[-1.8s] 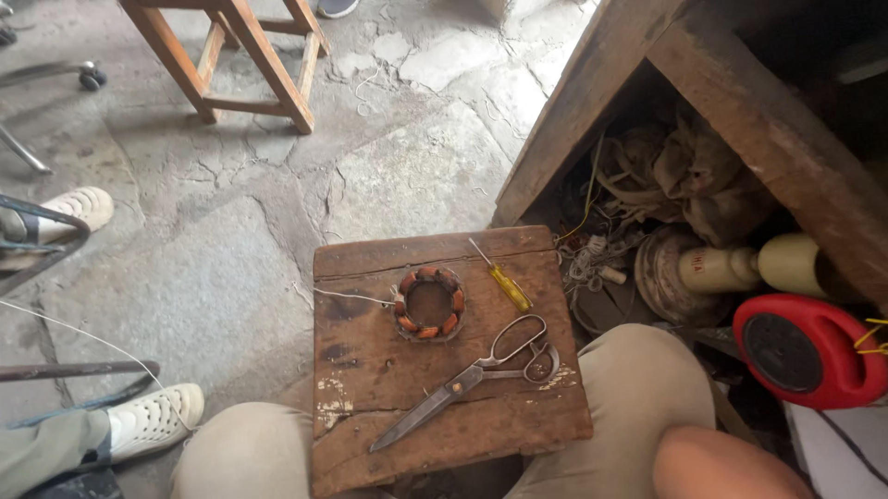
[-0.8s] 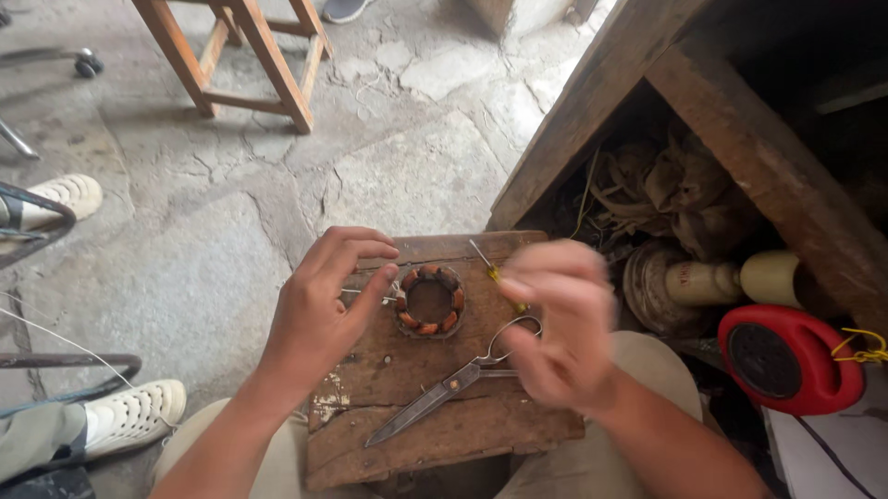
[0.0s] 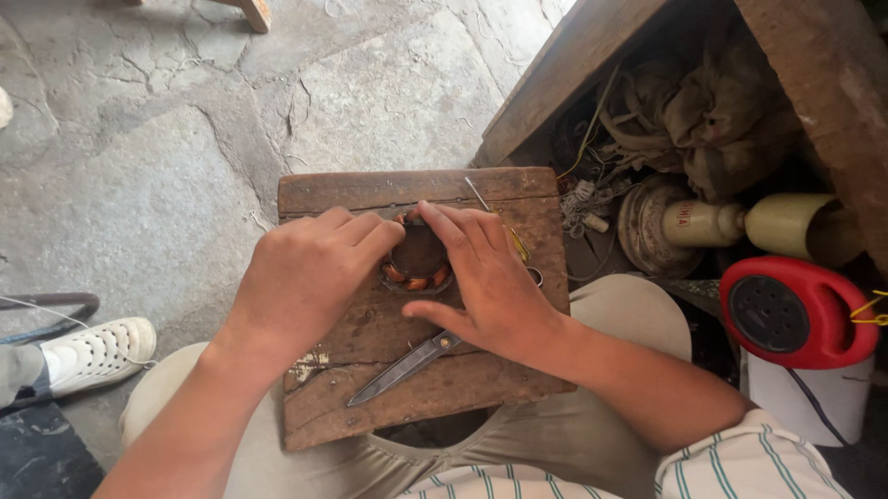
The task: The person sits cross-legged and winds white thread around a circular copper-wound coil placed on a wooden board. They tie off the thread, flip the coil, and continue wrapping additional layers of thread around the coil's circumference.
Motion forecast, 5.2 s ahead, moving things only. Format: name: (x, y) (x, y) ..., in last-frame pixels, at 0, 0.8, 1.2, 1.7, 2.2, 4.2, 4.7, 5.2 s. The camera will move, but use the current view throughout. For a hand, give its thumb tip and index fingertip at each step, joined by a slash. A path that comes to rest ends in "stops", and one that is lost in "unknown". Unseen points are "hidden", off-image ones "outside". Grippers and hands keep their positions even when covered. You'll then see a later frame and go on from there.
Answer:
circular copper-wound coil: (416, 254) (424, 263) (432, 269) (426, 274) stops
white thread: (373, 270) (391, 282) (279, 257) (250, 235) (280, 245) (247, 240) (261, 237) (345, 213)
left hand: (373, 257)/(387, 236) (379, 257)/(371, 245) (391, 284)/(386, 273) (392, 286)/(387, 265) (408, 272)/(390, 267) unknown
right hand: (404, 312)/(425, 203) (416, 314)/(431, 204) (427, 319)/(432, 202) (419, 315)/(410, 241) (408, 287)/(411, 268) (647, 237)/(566, 252) (496, 210)/(511, 148) (449, 234)/(445, 206)

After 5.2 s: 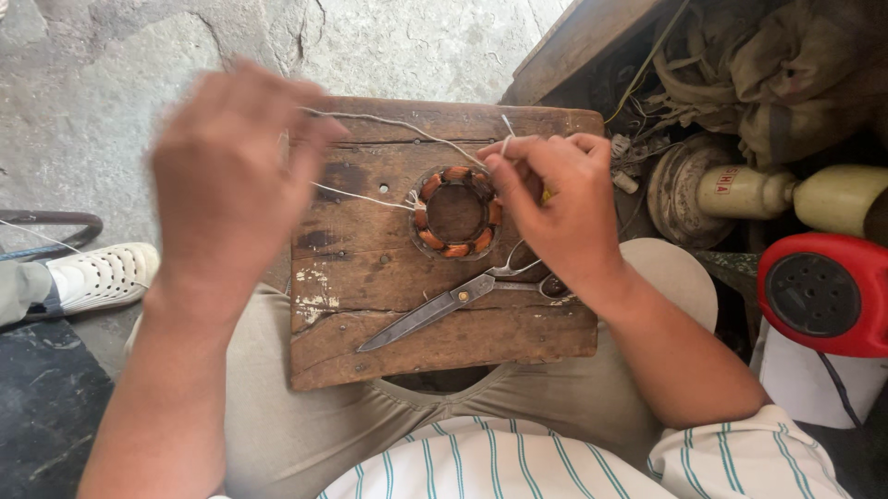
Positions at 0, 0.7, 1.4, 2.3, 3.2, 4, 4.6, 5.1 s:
white thread: (388, 123) (340, 148) (393, 195) (412, 194) (356, 185) (235, 141) (393, 188) (394, 183)
left hand: (335, 140)/(310, 122) (322, 120)/(302, 98) (406, 181)/(392, 171) (412, 210)/(404, 178) (45, 33)/(163, 174) (118, 70)/(106, 89) (380, 192)/(368, 172) (416, 193)/(404, 172)
right hand: (490, 172)/(488, 137) (580, 79)/(591, 24) (449, 207)/(452, 192) (433, 207)/(440, 197) (541, 216)/(508, 241) (645, 100)/(607, 94) (428, 202)/(438, 191) (447, 169)/(456, 166)

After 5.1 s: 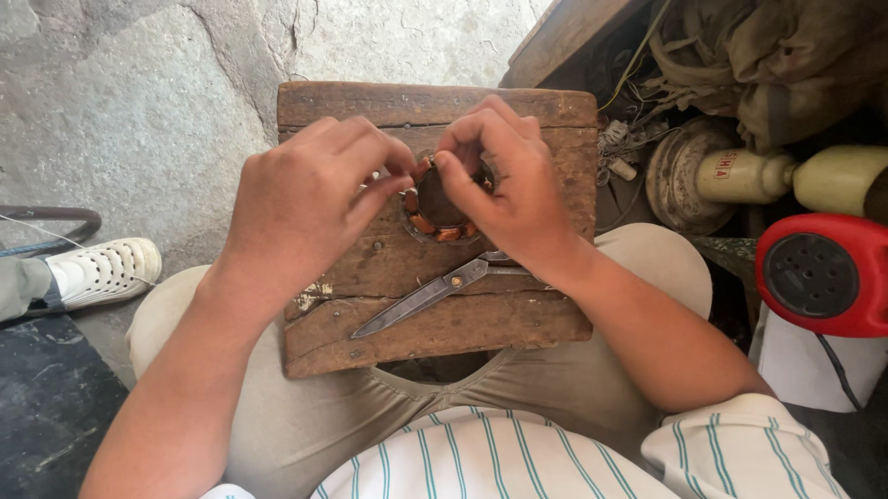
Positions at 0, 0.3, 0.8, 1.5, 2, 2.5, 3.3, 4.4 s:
circular copper-wound coil: (443, 198) (445, 199) (445, 192) (421, 188) (421, 188) (421, 188) (426, 198) (434, 196)
white thread: (386, 176) (378, 180) (360, 189) (359, 128) (336, 165) (224, 112) (376, 195) (404, 176)
left hand: (408, 186)/(396, 165) (417, 188)/(391, 185) (235, 125)/(287, 198) (312, 112)/(291, 120) outside/(93, 90) unknown
right hand: (439, 162)/(448, 158) (441, 183)/(444, 172) (421, 230)/(426, 210) (463, 189)/(473, 209) outside/(868, 21) (722, 10)/(672, 12) (424, 254)/(413, 123) (419, 200)/(429, 190)

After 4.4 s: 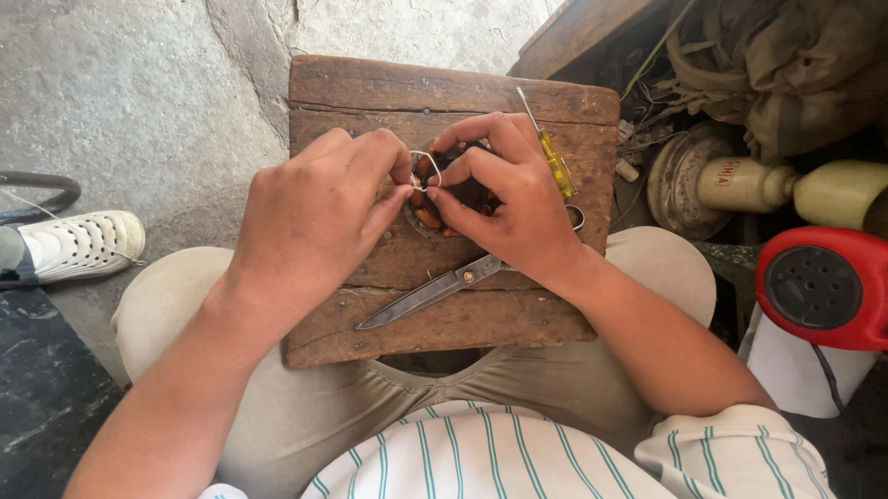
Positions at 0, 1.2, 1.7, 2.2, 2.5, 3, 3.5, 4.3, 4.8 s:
white thread: (425, 169) (419, 174) (415, 171) (415, 172) (415, 173) (416, 173) (421, 180) (441, 195) (444, 178)
left hand: (409, 189)/(390, 171) (407, 184)/(390, 162) (401, 184)/(384, 161) (405, 190)/(382, 153) (405, 186)/(379, 156) (403, 186)/(383, 154) (403, 188)/(392, 153) (429, 189)/(449, 192) (473, 207)/(475, 139)
right hand: (437, 194)/(449, 184) (436, 197)/(433, 189) (435, 193)/(441, 178) (427, 195)/(434, 179) (443, 194)/(450, 180) (435, 197)/(443, 184) (440, 190)/(450, 165) (444, 214)/(468, 195) (478, 183)/(471, 161)

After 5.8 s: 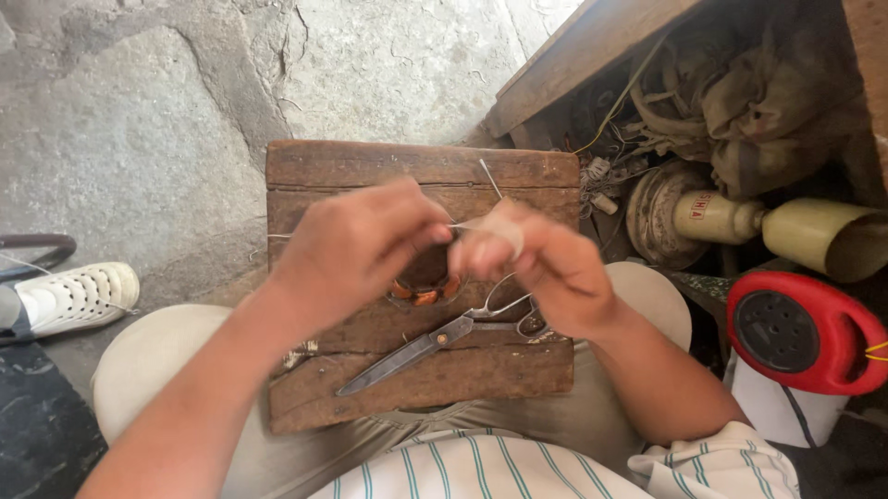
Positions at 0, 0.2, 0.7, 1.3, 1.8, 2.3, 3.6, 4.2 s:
white thread: (488, 229) (472, 215) (515, 252) (480, 217) (529, 188) (481, 174) (507, 237) (490, 218)
left hand: (445, 225)/(434, 215) (452, 225)/(435, 213) (458, 217)/(440, 208) (465, 215)/(446, 206) (478, 218)/(453, 212) (476, 217)/(458, 211) (465, 207)/(452, 206) (471, 205)/(464, 199)
right hand: (506, 268)/(474, 264) (512, 241)/(475, 225) (637, 227)/(492, 266) (559, 224)/(503, 226) (650, 202)/(495, 256) (569, 227)/(491, 197) (612, 214)/(498, 255) (529, 195)/(479, 242)

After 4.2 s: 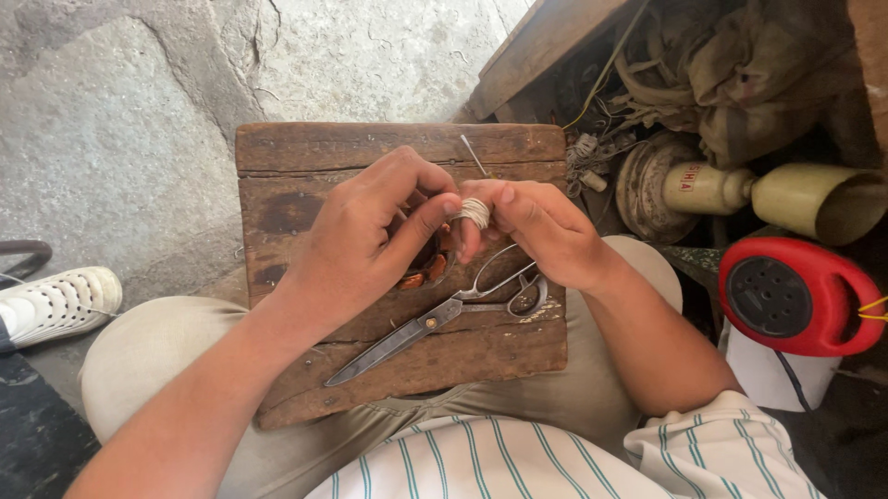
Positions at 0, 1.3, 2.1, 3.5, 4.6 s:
white thread: (473, 212) (442, 205) (440, 243) (444, 226) hidden
left hand: (452, 200)/(446, 194) (420, 197)/(421, 192) (428, 237)/(418, 239) (436, 228)/(420, 208) (427, 179)/(404, 166)
right hand: (512, 186)/(464, 237) (479, 213)/(446, 240) (469, 256)/(448, 263) (465, 231)/(449, 234) (650, 98)/(670, 77)

